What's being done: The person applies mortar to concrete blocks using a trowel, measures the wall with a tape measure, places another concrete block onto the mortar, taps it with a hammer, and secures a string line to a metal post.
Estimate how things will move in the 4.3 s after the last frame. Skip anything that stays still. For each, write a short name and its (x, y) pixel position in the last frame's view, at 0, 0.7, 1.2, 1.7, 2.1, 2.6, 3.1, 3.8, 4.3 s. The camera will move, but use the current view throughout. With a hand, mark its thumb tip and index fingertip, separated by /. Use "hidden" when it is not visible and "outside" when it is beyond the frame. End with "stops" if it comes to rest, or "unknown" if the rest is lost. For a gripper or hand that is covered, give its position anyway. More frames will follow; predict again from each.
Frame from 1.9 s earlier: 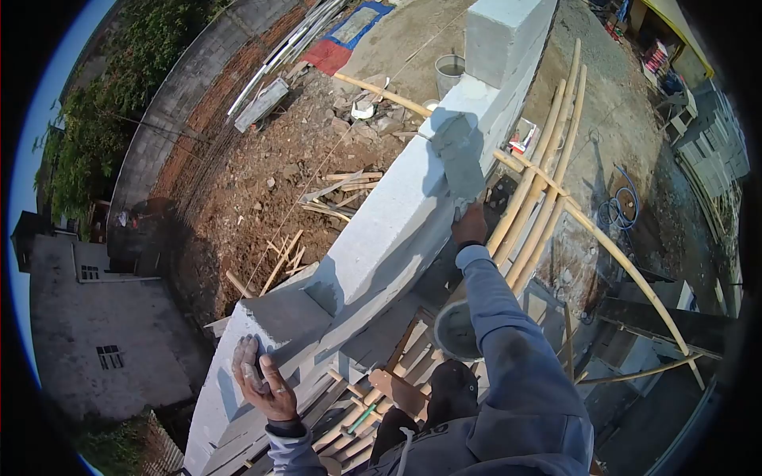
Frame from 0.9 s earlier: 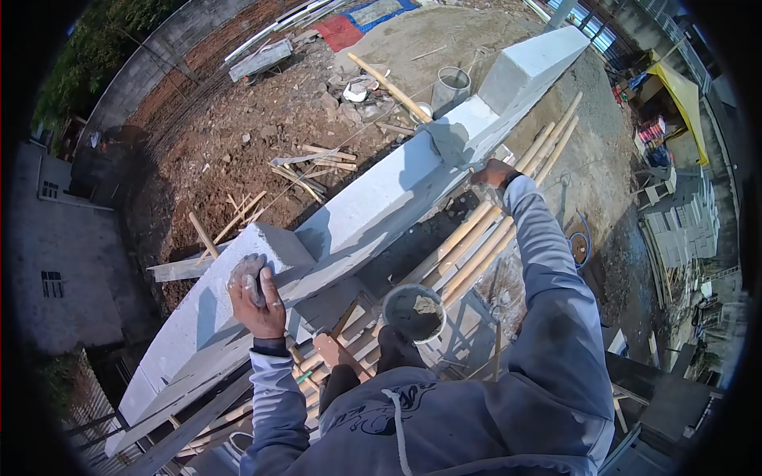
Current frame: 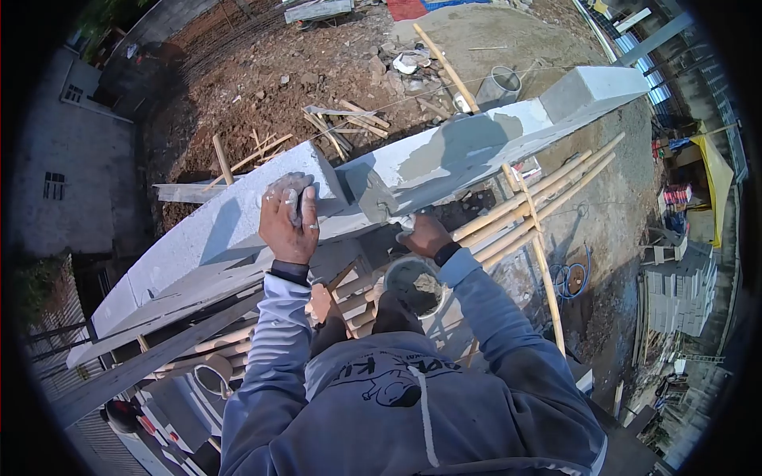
mortar trowel: (379, 202) (385, 186) (475, 136) (445, 159) (485, 156) (394, 187) (383, 194) (466, 148) (478, 97)
right hand: (401, 236)/(412, 218) (411, 225)/(419, 213) (486, 159)/(492, 156) (460, 198)/(473, 184) (492, 190)/(508, 179) (418, 217)/(421, 208) (405, 229)/(410, 220) (480, 180)/(485, 175) (497, 88)/(500, 91)

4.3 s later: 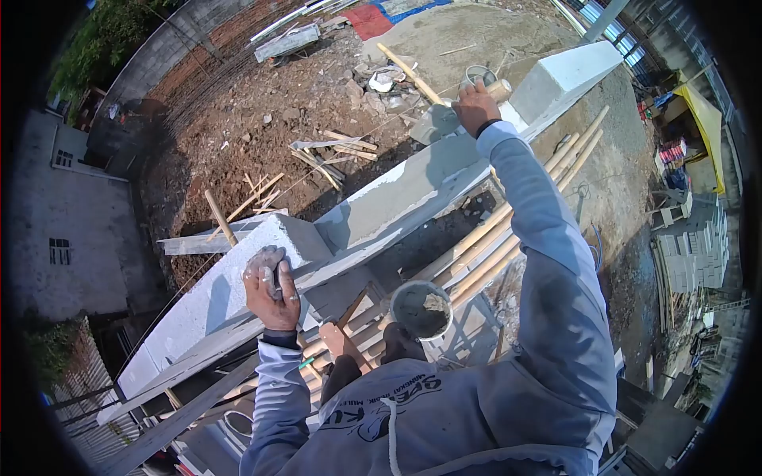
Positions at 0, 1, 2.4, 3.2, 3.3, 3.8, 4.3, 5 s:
mortar trowel: (441, 120) (475, 284) (434, 310) (515, 145) (517, 139) (504, 179) (515, 133) (456, 183)
left hand: (279, 264)/(280, 254) (287, 263)/(283, 253) (267, 273)/(240, 261) (280, 270)/(278, 256) stops
right hand: (457, 106)/(462, 108) (481, 308)/(485, 306) (425, 327)/(431, 331) (504, 186)/(516, 178) (511, 180)/(522, 173) (492, 219)/(502, 213) (533, 163)/(543, 161) (491, 215)/(493, 202)

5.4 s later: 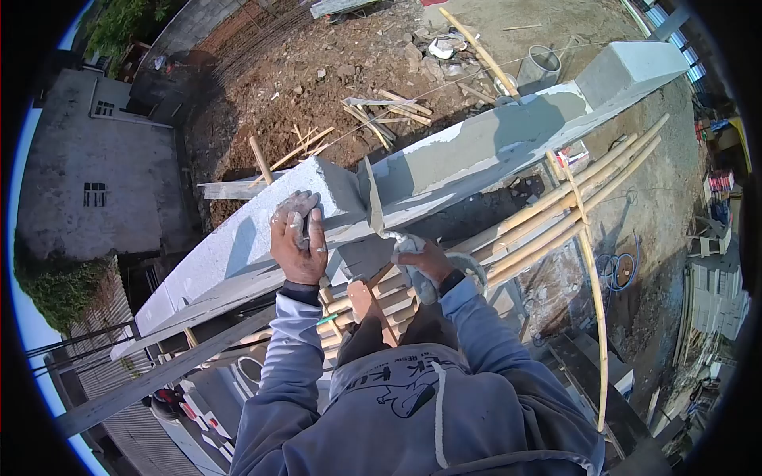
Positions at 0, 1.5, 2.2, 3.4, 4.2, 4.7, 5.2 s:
mortar trowel: (376, 212) (387, 204) (365, 198) (455, 285) (484, 283) (588, 122) (623, 92)
left hand: (314, 214)/(316, 201) (315, 217)/(316, 202) (314, 217)/(315, 203) (244, 225)/(232, 206) (322, 214)/(307, 196) (317, 219)/(313, 204) (310, 218)/(310, 204)
right hand: (397, 260)/(396, 252) (413, 244)/(416, 230) (391, 245)/(397, 228) (451, 293)/(452, 294) (479, 310)/(489, 312) (604, 157)/(613, 160) (646, 134)/(648, 134)

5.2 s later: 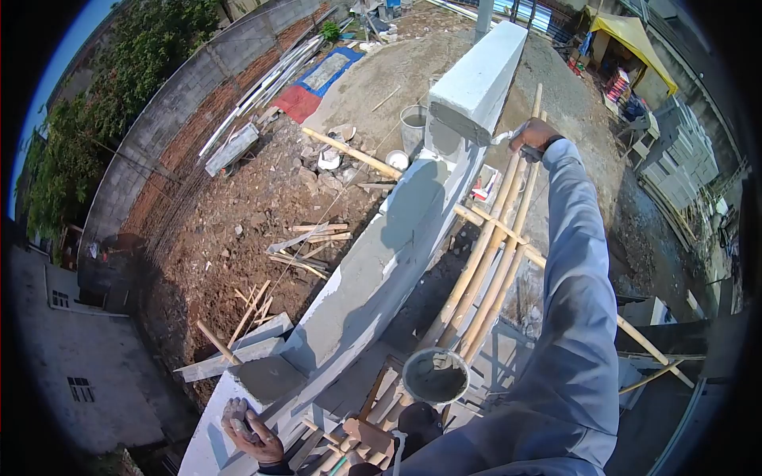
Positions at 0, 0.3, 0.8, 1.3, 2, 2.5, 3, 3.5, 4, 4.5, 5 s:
mortar trowel: (468, 127) (494, 107) (474, 283) (445, 384) hidden hidden hidden hidden hidden hidden hidden
left hand: (248, 418)/(243, 406) (247, 415)/(244, 404) (246, 418)/(239, 408) (275, 444)/(259, 430) outside outside outside outside outside outside outside
right hand: (512, 149)/(515, 146) (537, 135)/(539, 130) (461, 399)/(463, 394) (447, 396)/(450, 395) (402, 425)/(406, 418) (385, 398)/(383, 393) (338, 447)/(339, 444) (339, 464)/(342, 463) outside outside outside

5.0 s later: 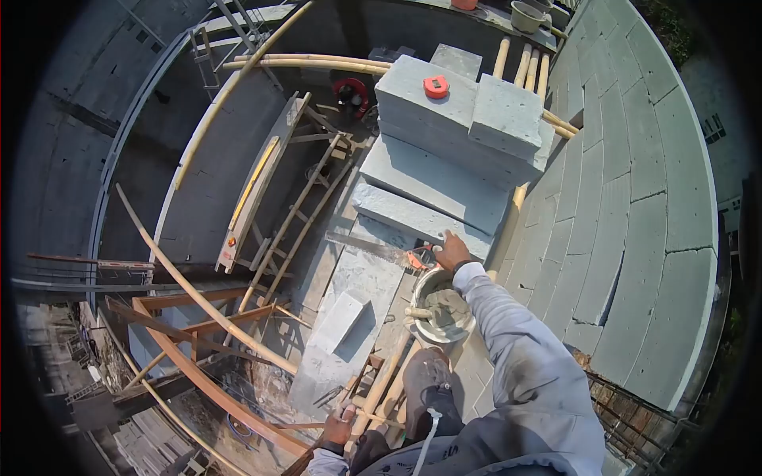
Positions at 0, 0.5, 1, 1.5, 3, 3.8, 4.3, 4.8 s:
red tape measure: (436, 87) (433, 83) (374, 273) (334, 468) outside outside hidden outside
left hand: (354, 408)/(352, 402) (373, 399)/(371, 406) (344, 388)/(338, 388) (320, 473)/(333, 459) outside outside outside outside
right hand: (435, 248)/(446, 234) (423, 87)/(432, 73) (360, 261)/(360, 264) outside/(330, 473) outside outside outside outside

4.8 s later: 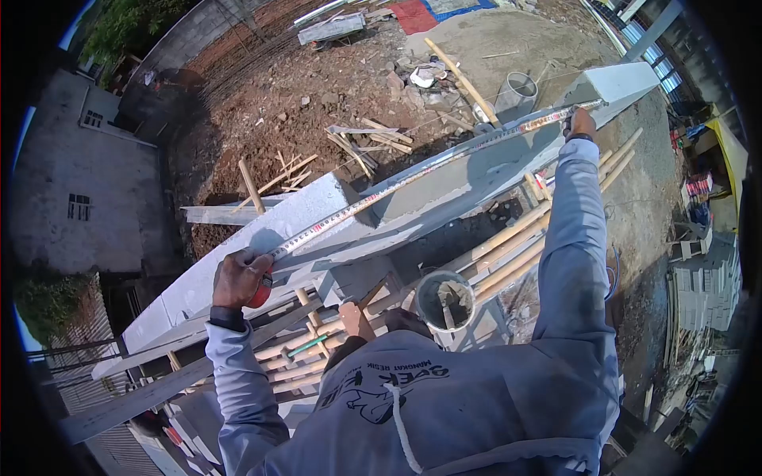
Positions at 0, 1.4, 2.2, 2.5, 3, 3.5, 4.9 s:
red tape measure: (257, 292) (318, 391) (225, 419) (205, 398) (208, 382) (201, 419) hidden
left hand: (266, 260)/(264, 268) (308, 383)/(314, 370) (239, 441)/(246, 434) (276, 452)/(279, 448) (241, 455)/(245, 452) (271, 439)/(274, 437) (251, 446)/(259, 445)
right hand: (576, 105)/(569, 110) (332, 368)/(331, 354) (225, 429)/(221, 410) (206, 407)/(203, 394) (211, 390)/(206, 376) (204, 423)/(197, 415) (212, 388)/(215, 379)

